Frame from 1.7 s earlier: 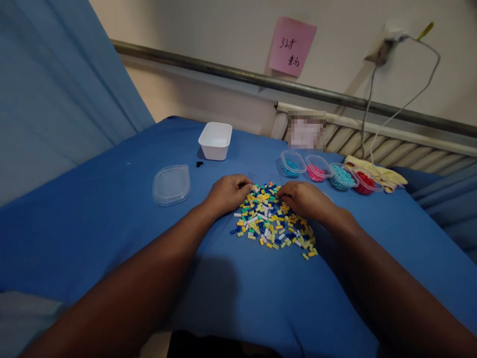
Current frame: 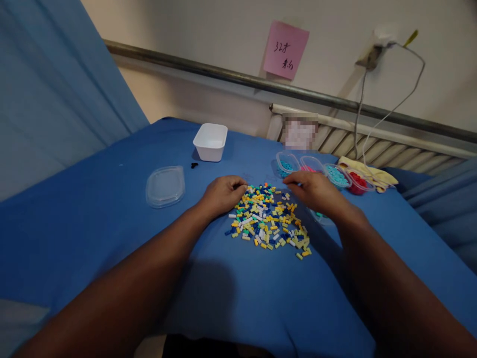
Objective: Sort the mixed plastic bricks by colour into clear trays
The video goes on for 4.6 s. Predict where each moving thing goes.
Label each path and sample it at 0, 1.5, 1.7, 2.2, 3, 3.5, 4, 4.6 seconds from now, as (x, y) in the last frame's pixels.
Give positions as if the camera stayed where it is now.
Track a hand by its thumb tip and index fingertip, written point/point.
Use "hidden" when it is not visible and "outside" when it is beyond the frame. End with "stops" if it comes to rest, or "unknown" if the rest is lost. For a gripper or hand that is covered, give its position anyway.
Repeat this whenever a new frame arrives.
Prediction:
left hand: (245, 188)/(248, 190) (246, 188)/(249, 190) (245, 188)/(249, 190) (246, 187)/(248, 189) (246, 189)/(250, 190) (245, 188)/(249, 190) (245, 187)/(249, 190) (239, 181)/(240, 181)
right hand: (290, 187)/(282, 185) (288, 202)/(283, 205) (290, 203)/(288, 207) (324, 195)/(323, 200) (288, 200)/(282, 202) (271, 187)/(267, 188) (308, 193)/(303, 191) (330, 200)/(324, 195)

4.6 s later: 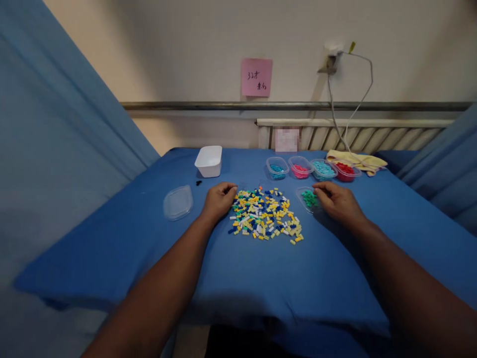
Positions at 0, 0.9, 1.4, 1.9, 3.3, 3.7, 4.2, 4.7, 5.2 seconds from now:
left hand: (236, 189)/(238, 189) (265, 212)/(257, 196) (262, 217)/(260, 201) (262, 262)/(263, 233) (233, 219)/(236, 222) (239, 224)/(242, 228) (239, 224)/(238, 228) (292, 200)/(293, 200) (265, 206)/(266, 208)
right hand: (316, 190)/(312, 187) (272, 230)/(263, 212) (273, 232)/(265, 216) (279, 249)/(269, 237) (285, 222)/(279, 222) (283, 227)/(276, 225) (281, 225)/(276, 227) (272, 242)/(268, 247) (282, 222)/(277, 224)

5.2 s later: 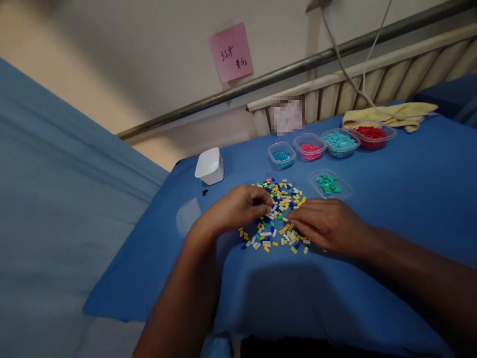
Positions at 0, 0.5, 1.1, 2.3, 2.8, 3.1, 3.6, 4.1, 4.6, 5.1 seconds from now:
left hand: (270, 209)/(273, 211) (256, 239)/(257, 244) (260, 223)/(265, 226) (261, 227)/(265, 234) (263, 221)/(270, 223) (257, 223)/(265, 226) (255, 225)/(260, 231) (263, 213)/(267, 215) (307, 180)/(311, 177) (268, 162)/(269, 164)
right hand: (293, 226)/(289, 227) (282, 221)/(281, 221) (283, 222)/(281, 224) (283, 230)/(287, 231) (277, 224)/(281, 225) (276, 223)/(279, 222) (314, 185)/(314, 187) (342, 168)/(338, 166) (351, 154)/(349, 158) (351, 158)/(348, 161)

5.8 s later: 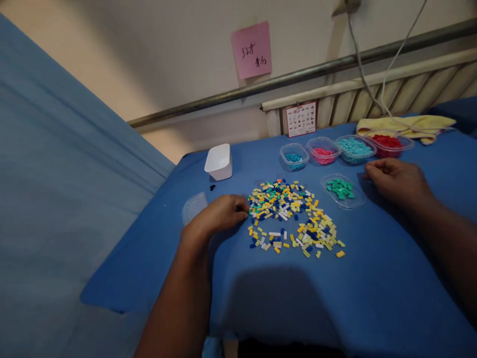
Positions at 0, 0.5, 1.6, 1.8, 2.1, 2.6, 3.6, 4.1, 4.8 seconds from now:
left hand: (245, 215)/(248, 216) (246, 218)/(253, 218) (238, 214)/(246, 216) (273, 199)/(281, 198) (329, 183)/(336, 181) (253, 191)/(255, 192) (254, 213)/(261, 209) (251, 217)/(256, 215) (251, 212)/(257, 209)

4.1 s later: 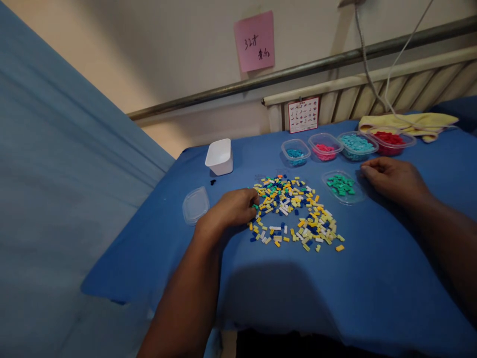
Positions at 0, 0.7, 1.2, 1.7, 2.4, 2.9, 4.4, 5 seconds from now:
left hand: (251, 212)/(256, 210) (251, 207)/(257, 204) (253, 207)/(258, 206) (316, 189)/(319, 190) (247, 173)/(252, 173) (246, 191)/(252, 188) (250, 189)/(257, 192) (258, 196)/(262, 196)

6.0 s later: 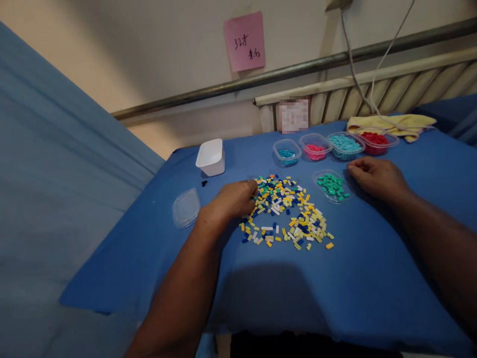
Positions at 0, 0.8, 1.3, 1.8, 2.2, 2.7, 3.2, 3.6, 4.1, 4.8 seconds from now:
left hand: (249, 203)/(255, 199) (249, 204)/(252, 204) (246, 199)/(250, 201) (308, 180)/(312, 180) (315, 167)/(317, 170) (274, 189)/(280, 182) (277, 202)/(269, 183) (296, 235)/(287, 203) (262, 225)/(256, 202) (255, 205)/(256, 208)

